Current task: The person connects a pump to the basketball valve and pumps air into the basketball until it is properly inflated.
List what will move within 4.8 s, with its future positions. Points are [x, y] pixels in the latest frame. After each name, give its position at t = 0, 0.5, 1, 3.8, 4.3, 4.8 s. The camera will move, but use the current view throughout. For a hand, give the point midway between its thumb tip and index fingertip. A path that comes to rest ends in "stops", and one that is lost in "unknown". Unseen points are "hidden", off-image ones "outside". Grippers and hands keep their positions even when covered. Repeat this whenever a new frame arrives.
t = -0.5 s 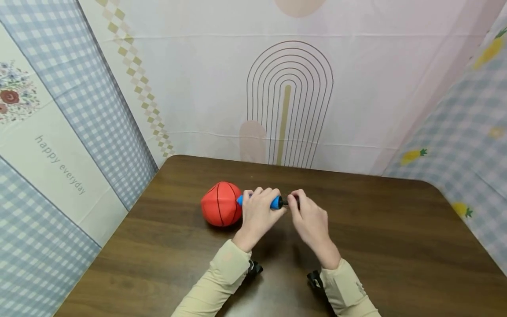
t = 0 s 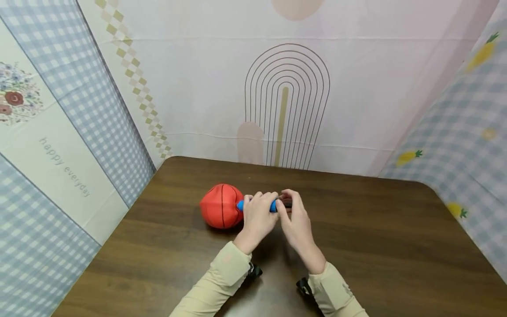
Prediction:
right hand: [282, 196] [297, 188] [302, 186] [288, 190] [283, 193] unknown

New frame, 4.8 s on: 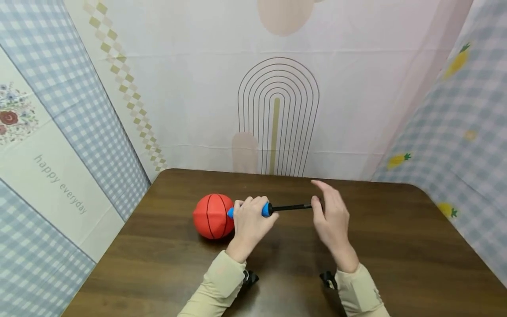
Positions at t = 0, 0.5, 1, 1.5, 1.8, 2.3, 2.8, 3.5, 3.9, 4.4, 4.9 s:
small red basketball: [214, 217] [216, 217] [222, 221] [213, 217] [227, 222] [213, 216] [221, 216] [222, 213] stops
blue and black hand pump: [263, 210] [264, 215] [270, 221] [262, 213] [271, 228] [262, 212] [270, 220] [269, 217] [265, 211] stops
left hand: [276, 211] [275, 215] [280, 222] [271, 218] [281, 227] [273, 218] [285, 217] [284, 212] [279, 211] stops

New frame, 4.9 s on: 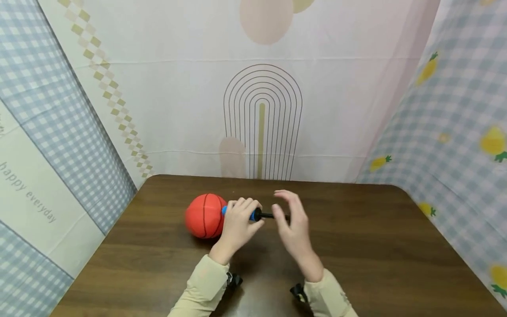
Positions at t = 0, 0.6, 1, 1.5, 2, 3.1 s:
small red basketball: [206, 216] [203, 215] [207, 216] [204, 213] [215, 211] [215, 208]
left hand: [264, 213] [260, 211] [267, 214] [261, 207] [273, 206] unknown
right hand: [277, 199] [282, 199] [266, 205] [288, 192] [271, 197] unknown

